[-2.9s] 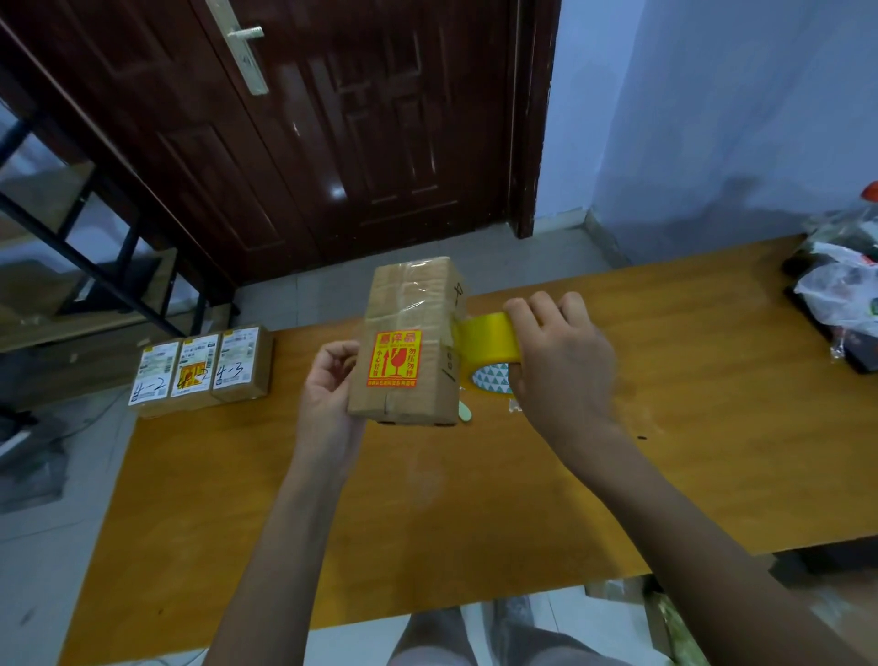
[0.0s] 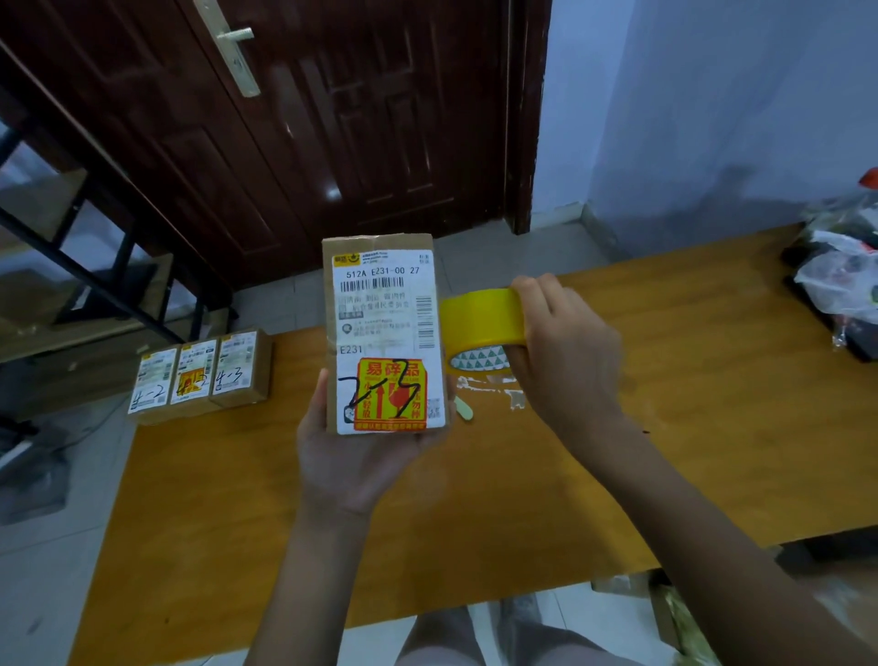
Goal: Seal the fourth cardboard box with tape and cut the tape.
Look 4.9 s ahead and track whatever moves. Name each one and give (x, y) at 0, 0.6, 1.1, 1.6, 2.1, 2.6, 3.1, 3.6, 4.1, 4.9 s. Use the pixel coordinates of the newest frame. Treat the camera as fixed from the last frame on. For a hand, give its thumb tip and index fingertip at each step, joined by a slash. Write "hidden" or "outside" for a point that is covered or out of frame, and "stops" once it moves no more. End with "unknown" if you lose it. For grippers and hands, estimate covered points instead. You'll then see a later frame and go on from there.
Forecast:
cardboard box marked 2-3 with fragile stickers: hidden hidden (411, 363) (420, 377) (419, 374) (371, 343) (387, 329) (384, 363) (389, 442) (414, 494)
yellow tape roll: (486, 328) (481, 332) (496, 361) (490, 380) (497, 348) (543, 329) (511, 340) (502, 363) (490, 428) (494, 482)
right hand: (514, 317)/(519, 290) (526, 318)/(516, 289) (524, 362)/(526, 321) (511, 385)/(518, 348) (501, 368)/(515, 341) (573, 323)/(578, 295) (537, 332)/(540, 309) (526, 358)/(527, 331) (505, 448)/(509, 404) (510, 506)/(508, 465)

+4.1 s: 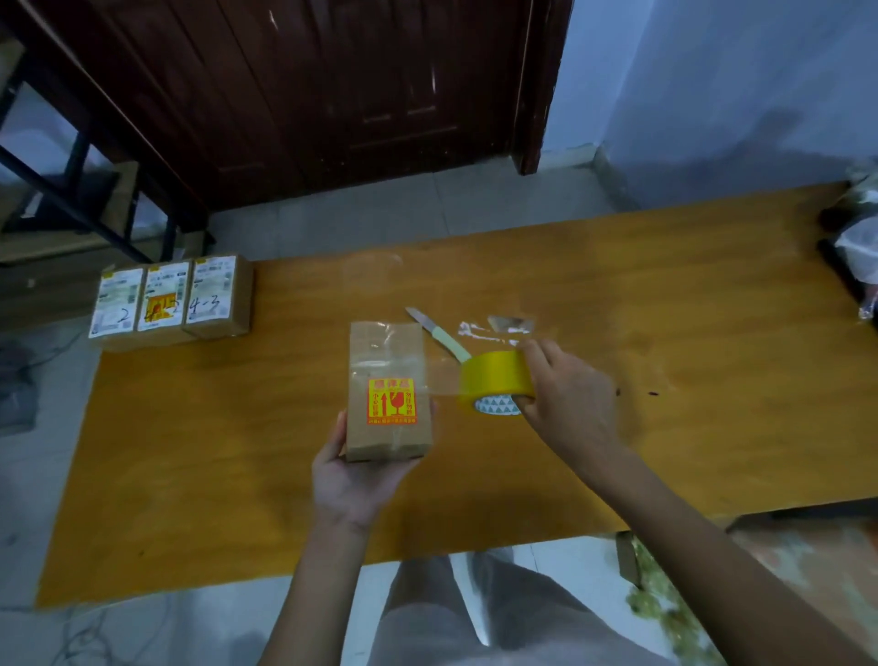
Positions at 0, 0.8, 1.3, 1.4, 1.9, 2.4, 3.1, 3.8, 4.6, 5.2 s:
cardboard box marked 2-3 with fragile stickers: (388, 390) (409, 444) (417, 446) (408, 434) (400, 418) (384, 406) (383, 406) (380, 411) (372, 414) (369, 414)
yellow tape roll: (499, 382) (501, 438) (502, 434) (491, 417) (566, 381) (559, 381) (520, 383) stops
small knife with pale green handle: (439, 334) (439, 334) (439, 334) (439, 334) (439, 334) (439, 334) (434, 331) (415, 410) (410, 420) (403, 425)
left hand: (356, 411)/(397, 394) (354, 424)/(356, 403) (414, 384)/(410, 398) (401, 371)/(396, 386) (392, 356)/(386, 371) (375, 345)/(366, 362) (376, 347)/(369, 363) (375, 347)/(369, 365) (368, 350)/(361, 361) (365, 351)/(359, 366)
right hand: (516, 405)/(525, 357) (511, 461)/(512, 420) (523, 453)/(521, 416) (513, 436)/(512, 399) (591, 388)/(580, 359) (579, 396)/(581, 355) (449, 339)/(463, 329) (415, 428)/(423, 435) (409, 439)/(417, 450) (403, 446)/(411, 453)

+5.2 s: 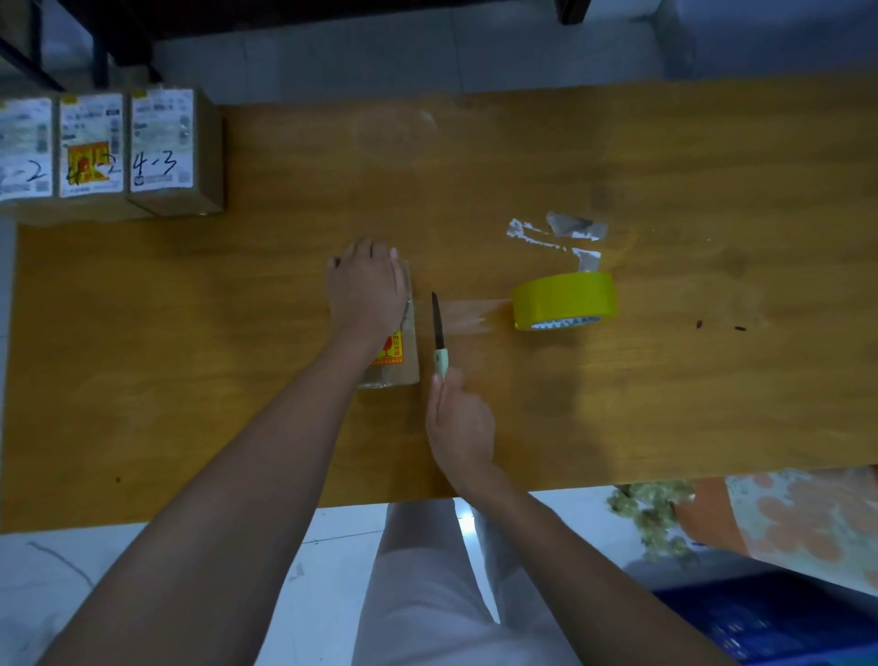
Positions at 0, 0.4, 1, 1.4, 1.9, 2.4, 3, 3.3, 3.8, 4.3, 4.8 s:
cardboard box marked 2-3 with fragile stickers: (391, 332) (392, 333) (377, 326) (370, 325) (358, 325) (361, 323) (440, 259) (492, 240) (528, 241) (518, 244) (525, 259)
small knife with pale green handle: (440, 353) (440, 341) (456, 304) (437, 226) (437, 207) stops
left hand: (388, 249)/(377, 269) (387, 249)/(377, 268) (357, 244)/(364, 273) (339, 245)/(354, 272) (327, 247)/(346, 272) (332, 243)/(349, 270) (446, 222)/(416, 247) (471, 202)/(458, 223) (493, 205)/(489, 230) (503, 183)/(464, 228) (476, 191)/(491, 223)
right hand: (435, 375)/(441, 381) (436, 363)/(445, 371) (450, 335)/(447, 345) (438, 242)/(453, 237) (362, 298)/(360, 312) (373, 286)/(368, 330) (462, 235)/(447, 250) (496, 190)/(499, 227) (569, 186)/(552, 259) (524, 184)/(521, 218) (605, 190)/(549, 220)

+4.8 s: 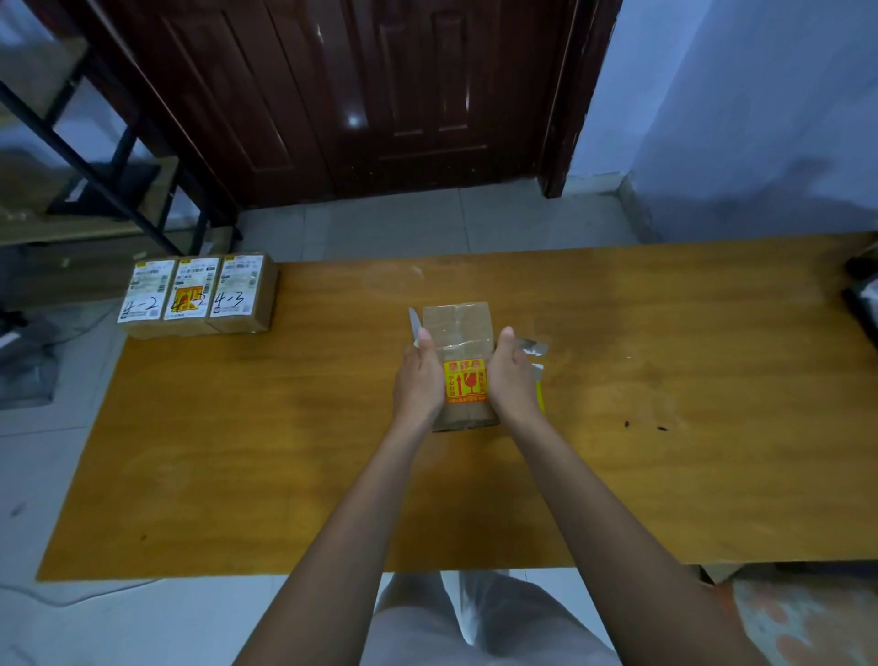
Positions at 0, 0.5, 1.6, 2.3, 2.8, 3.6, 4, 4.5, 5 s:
cardboard box marked 2-3 with fragile stickers: (461, 365) (463, 360) (469, 333) (476, 355) (470, 352) (233, 329) (133, 349) (214, 280) (295, 282)
left hand: (422, 322)/(442, 341) (430, 314)/(447, 350) (452, 321)/(463, 328) (456, 329)/(453, 353) (443, 327)/(463, 342) (210, 346)/(217, 344) (104, 360)/(125, 355) (149, 293)/(162, 296) (121, 300)/(118, 296)
right hand: (505, 323)/(481, 341) (476, 319)/(478, 347) (487, 305)/(483, 332) (485, 321)/(482, 346) (490, 331)/(489, 329) (250, 337)/(276, 319) (133, 368)/(174, 345) (219, 295)/(243, 284) (301, 289)/(316, 283)

